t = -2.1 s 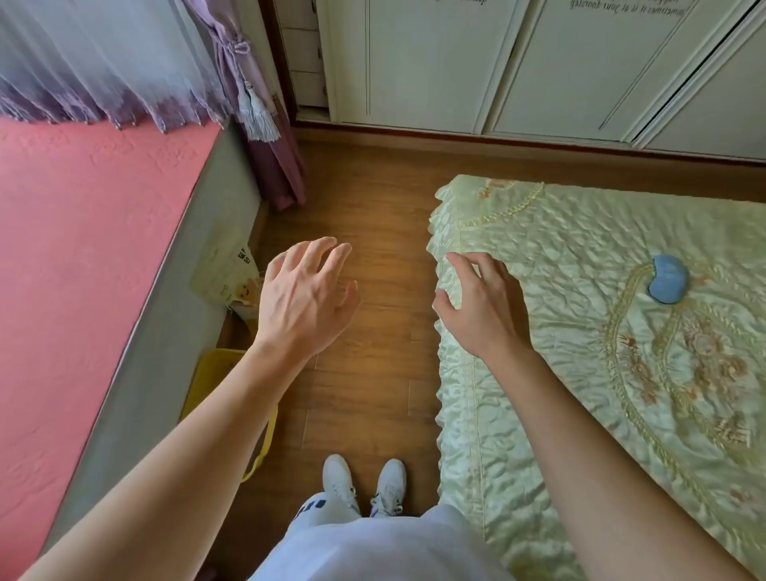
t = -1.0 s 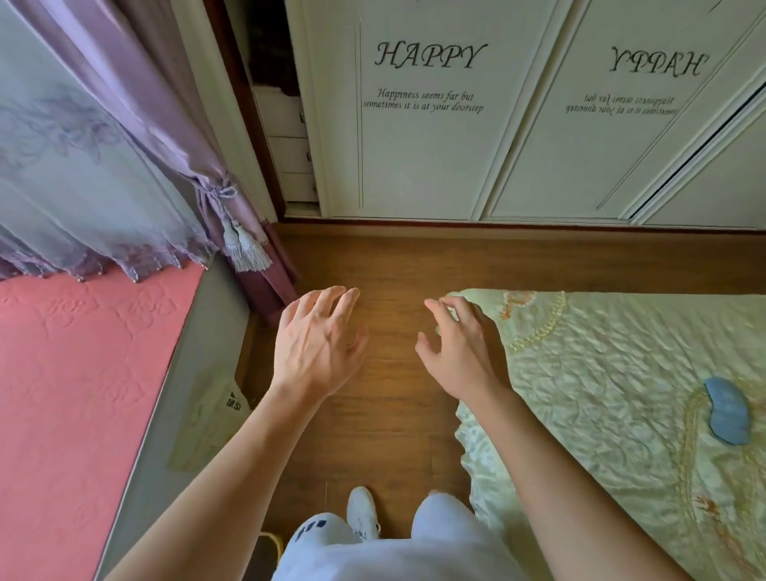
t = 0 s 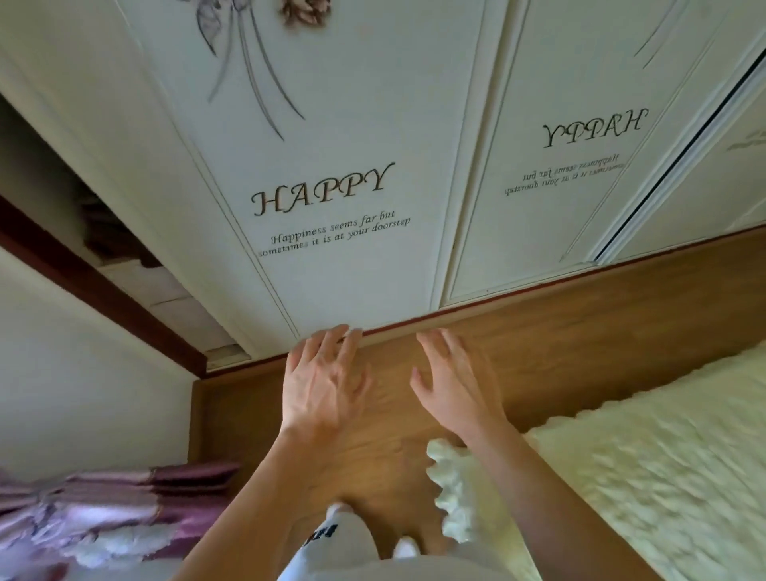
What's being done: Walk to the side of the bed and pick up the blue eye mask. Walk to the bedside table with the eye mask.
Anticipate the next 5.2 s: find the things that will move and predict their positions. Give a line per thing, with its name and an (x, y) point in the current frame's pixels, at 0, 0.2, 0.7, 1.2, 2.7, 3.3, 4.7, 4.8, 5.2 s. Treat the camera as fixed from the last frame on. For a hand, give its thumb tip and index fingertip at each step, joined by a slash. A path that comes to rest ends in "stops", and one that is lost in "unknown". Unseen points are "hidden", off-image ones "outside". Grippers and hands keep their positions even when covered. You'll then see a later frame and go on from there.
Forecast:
left hand: (366, 367)/(354, 338) (382, 310)/(376, 284) (440, 203)/(447, 192) (580, 188)/(589, 182) outside outside outside outside outside
right hand: (412, 368)/(420, 335) (426, 324)/(438, 301) (480, 228)/(495, 219) (595, 233)/(608, 233) outside outside outside outside outside

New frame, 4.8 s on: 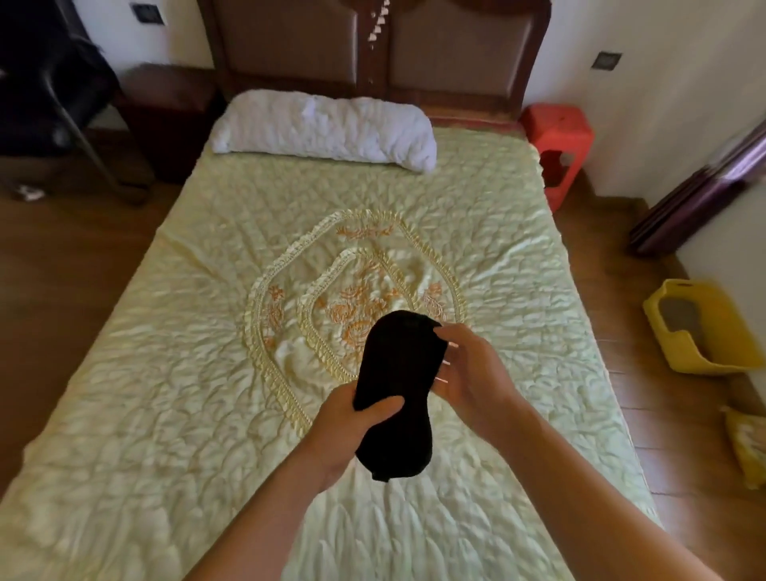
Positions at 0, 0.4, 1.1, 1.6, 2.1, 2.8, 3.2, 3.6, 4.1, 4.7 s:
blue eye mask: (397, 392) (396, 378) (412, 411) (421, 407) (398, 420) (253, 561) outside hidden hidden hidden
left hand: (403, 404)/(402, 389) (407, 407)/(411, 387) (417, 408)/(454, 414) (447, 431)/(446, 404) (410, 439)/(410, 423) outside/(259, 568) outside unknown
right hand: (430, 336)/(411, 335) (398, 331)/(397, 315) (487, 448)/(419, 429) (499, 411)/(486, 377) (480, 451)/(463, 429) (319, 562)/(296, 576) outside unknown

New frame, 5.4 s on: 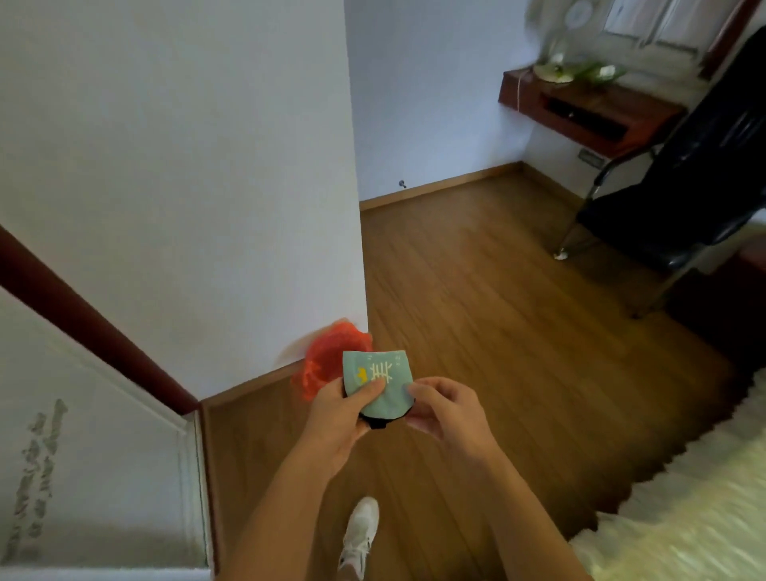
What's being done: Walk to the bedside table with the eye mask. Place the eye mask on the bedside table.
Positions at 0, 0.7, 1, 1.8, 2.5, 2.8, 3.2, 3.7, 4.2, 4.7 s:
blue eye mask: (378, 383) (532, 268) (638, 251) outside outside outside outside outside outside outside
left hand: (383, 383)/(380, 372) (536, 268)/(536, 268) (647, 248)/(641, 251) outside outside outside outside outside outside outside
right hand: (408, 387)/(405, 388) (550, 280)/(548, 283) (654, 264)/(652, 267) outside outside outside outside outside outside outside

